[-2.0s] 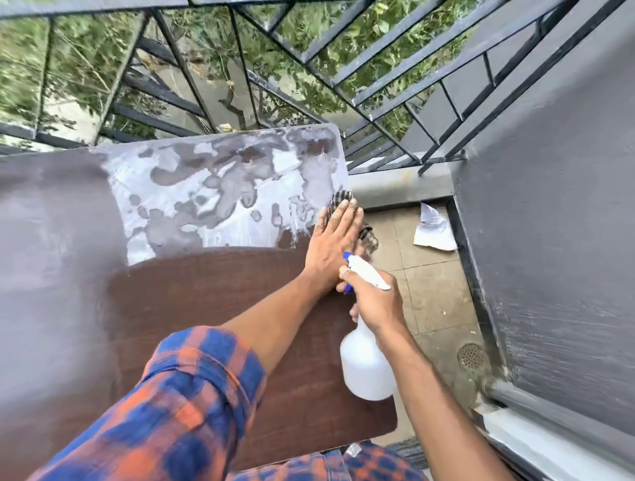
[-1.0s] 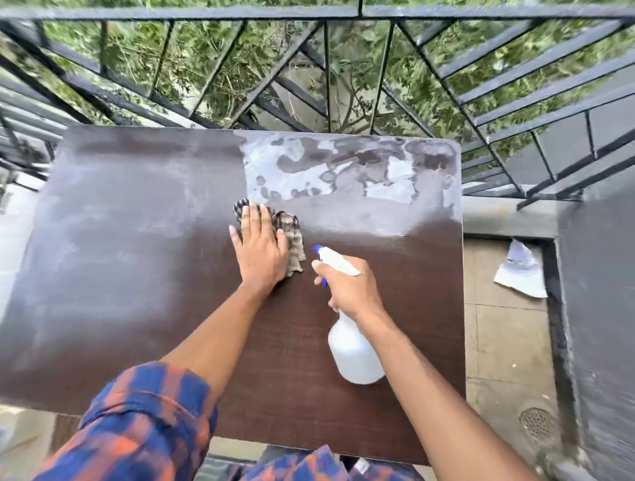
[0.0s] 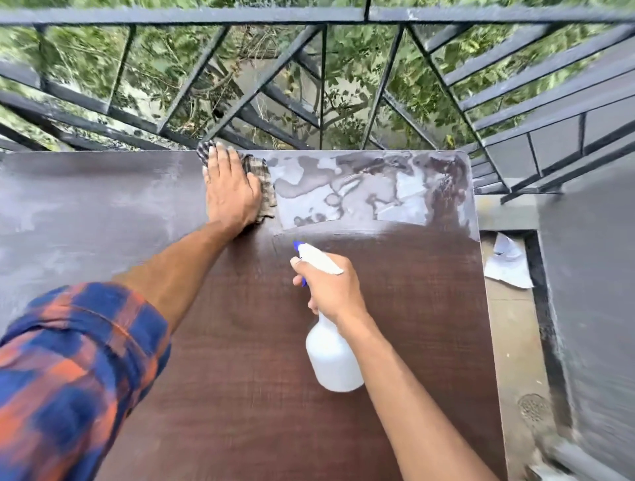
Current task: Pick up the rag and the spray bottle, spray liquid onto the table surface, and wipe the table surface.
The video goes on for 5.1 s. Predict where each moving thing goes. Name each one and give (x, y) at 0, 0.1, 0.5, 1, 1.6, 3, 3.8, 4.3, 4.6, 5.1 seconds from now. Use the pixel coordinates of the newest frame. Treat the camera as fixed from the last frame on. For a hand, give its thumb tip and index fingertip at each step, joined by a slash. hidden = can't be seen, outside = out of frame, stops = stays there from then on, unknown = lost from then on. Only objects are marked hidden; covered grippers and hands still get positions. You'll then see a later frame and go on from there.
checkered rag: (243, 181) (244, 180) (326, 180) (450, 186) (478, 202) (287, 256) (461, 264) (343, 280) (241, 269) (226, 197)
white spray bottle with blue nozzle: (332, 335) (340, 338) (394, 332) (480, 348) (492, 371) (395, 402) (489, 421) (399, 397) (319, 382) (312, 350)
left hand: (248, 175)/(228, 152) (250, 175)/(229, 153) (335, 170)/(316, 144) (460, 186)/(452, 155) (495, 236)/(485, 211) (294, 259)/(274, 239) (471, 294)/(464, 264) (346, 291)/(343, 257) (245, 273)/(228, 247) (231, 199)/(212, 178)
right hand: (295, 260)/(296, 274) (302, 262)/(304, 275) (353, 256)/(356, 280) (452, 265)/(452, 285) (479, 285)/(479, 306) (365, 315)/(367, 338) (484, 333)/(483, 345) (376, 314)/(378, 330) (281, 303)/(286, 324) (282, 275)/(286, 291)

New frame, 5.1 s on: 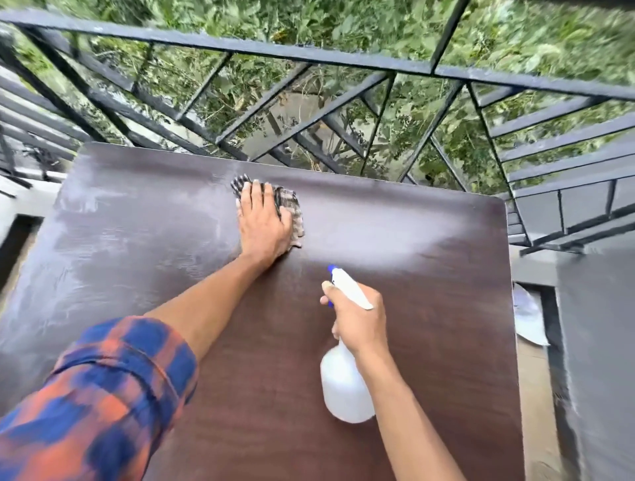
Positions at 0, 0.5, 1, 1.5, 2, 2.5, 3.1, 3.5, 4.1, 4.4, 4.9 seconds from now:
checkered rag: (275, 207) (332, 190) (471, 223) (509, 270) (462, 315) (482, 324) (465, 318) (471, 304) (529, 348) (416, 297) (341, 306)
white spray bottle with blue nozzle: (347, 363) (406, 359) (514, 398) (558, 449) (529, 461) outside outside outside outside (516, 475) outside
left hand: (281, 210)/(265, 189) (339, 186)/(321, 172) (483, 225)/(470, 198) (523, 310)/(512, 285) (465, 329)/(456, 290) (482, 330)/(478, 315) (452, 314)/(448, 285) (484, 325)/(465, 283) (528, 379)/(519, 334) (413, 319)/(405, 287) (357, 325)/(331, 302)
right hand: (326, 286)/(327, 302) (388, 280)/(386, 299) (500, 313)/(503, 332) (547, 352)/(548, 368) (510, 361)/(508, 384) (542, 384)/(542, 406) (546, 385)/(538, 401) (543, 391)/(546, 408) (555, 387)/(557, 402) (495, 378)/(491, 396) (478, 387)/(475, 404)

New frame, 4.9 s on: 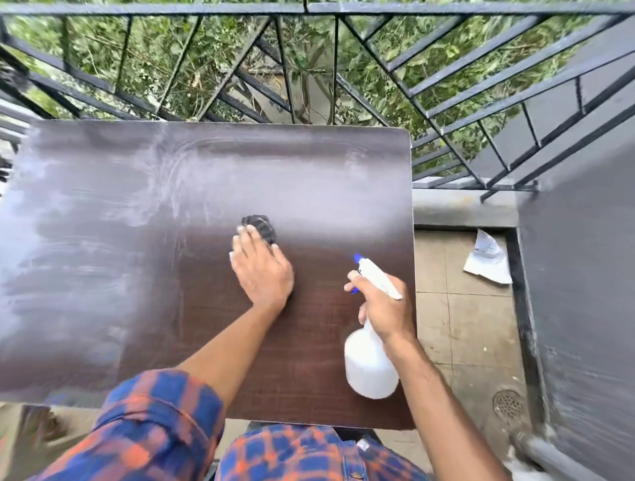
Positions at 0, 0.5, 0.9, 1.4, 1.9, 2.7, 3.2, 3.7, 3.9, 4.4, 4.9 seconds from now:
checkered rag: (259, 235) (406, 274) (230, 264) (260, 316) (392, 378) (159, 369) (371, 384) (426, 341) (406, 298) (236, 245) (157, 226)
white spray bottle with blue nozzle: (371, 343) (411, 373) (358, 379) (362, 433) outside outside outside (427, 463) (429, 452) (330, 392) (220, 313)
left hand: (274, 249)/(251, 232) (391, 304)/(397, 273) (233, 279)/(217, 256) (278, 334)/(252, 311) (368, 412)/(383, 377) (182, 383)/(151, 369) (375, 452)/(378, 388) (419, 371)/(417, 324) (402, 318)/(394, 283) (244, 260)/(227, 237) (167, 235)/(142, 221)
right hand: (353, 275)/(351, 289) (400, 296)/(397, 311) (329, 311)/(330, 324) (335, 352)/(333, 364) (391, 418)/(385, 420) (271, 438)/(269, 454) (363, 432)/(362, 434) (407, 378)/(404, 392) (407, 367)/(401, 376) (302, 323)/(304, 336) (189, 261)/(195, 275)

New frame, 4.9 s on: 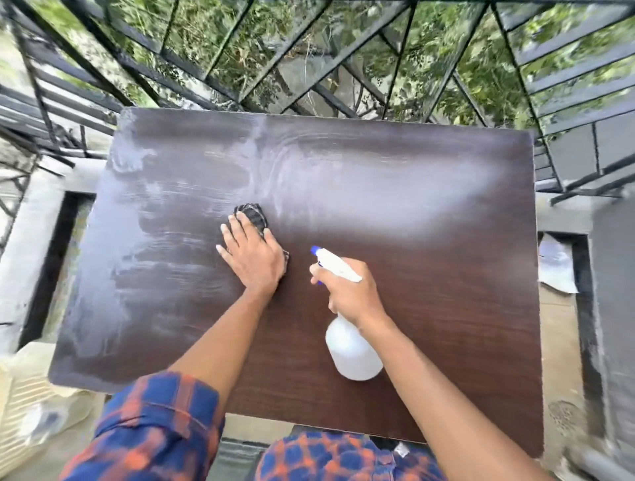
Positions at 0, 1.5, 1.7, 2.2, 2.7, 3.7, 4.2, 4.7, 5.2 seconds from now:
checkered rag: (256, 225) (518, 158) (548, 190) (446, 178) (274, 210) (452, 280) (277, 298) (506, 353) (479, 377)
white spray bottle with blue nozzle: (351, 328) (501, 343) (512, 354) (467, 345) (423, 363) (527, 434) (506, 469) outside outside
left hand: (266, 235)/(240, 220) (525, 169)/(520, 138) (547, 202)/(547, 172) (442, 192)/(439, 165) (285, 222)/(259, 207) (446, 301)/(445, 270) (295, 311)/(265, 298) (496, 394)/(494, 347) (456, 411)/(465, 375)
right hand: (315, 271)/(321, 286) (509, 277)/(494, 287) (516, 289)/(509, 291) (465, 278)/(463, 283) (395, 299)/(390, 306) (492, 353)/(491, 364) (460, 391)/(449, 393) (510, 405)/(511, 420) (482, 437)/(482, 449)

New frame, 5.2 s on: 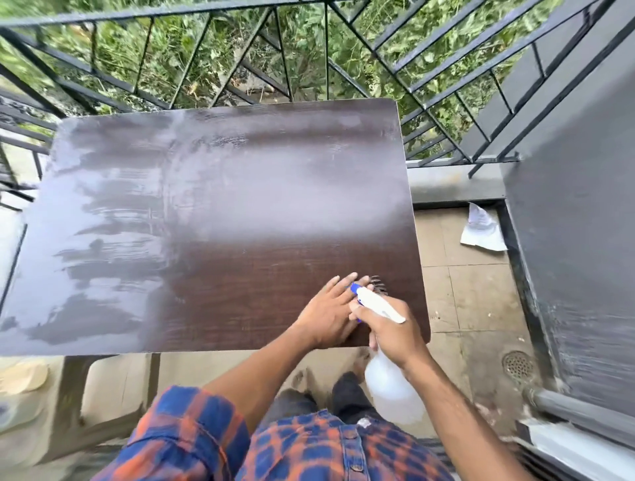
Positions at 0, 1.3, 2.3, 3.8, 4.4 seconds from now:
checkered rag: (375, 287) (229, 290) hidden (409, 332) (293, 309)
white spray bottle with blue nozzle: (392, 369) (325, 427) (444, 400) (459, 390) (322, 371)
left hand: (359, 317)/(366, 289) (246, 305)/(218, 288) (390, 341)/(396, 314) (399, 344)/(408, 318) (282, 330)/(288, 301)
right hand: (352, 306)/(356, 318) (280, 360)/(284, 371) (404, 329)/(403, 334) (426, 318)/(425, 323) (297, 308)/(297, 315)

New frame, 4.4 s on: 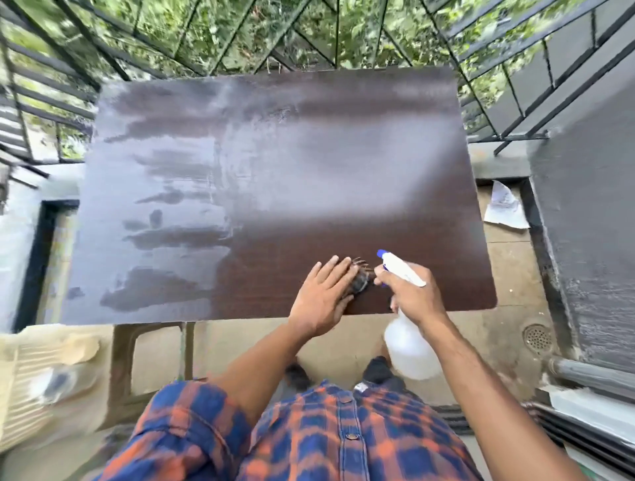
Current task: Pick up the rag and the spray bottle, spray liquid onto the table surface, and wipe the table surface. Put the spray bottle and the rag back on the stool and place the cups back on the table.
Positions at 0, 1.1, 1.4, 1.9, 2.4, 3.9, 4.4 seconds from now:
checkered rag: (356, 277) (90, 388) (22, 432) outside outside (4, 416) (4, 416)
white spray bottle with blue nozzle: (410, 330) (181, 333) (89, 361) outside outside outside outside
left hand: (348, 297)/(352, 269) (77, 379)/(75, 370) outside outside outside (55, 379)/(35, 393) (51, 375)/(33, 392)
right hand: (377, 273)/(378, 278) (108, 319)/(117, 323) outside/(32, 352) outside outside (87, 362)/(72, 338) (81, 360)/(69, 342)

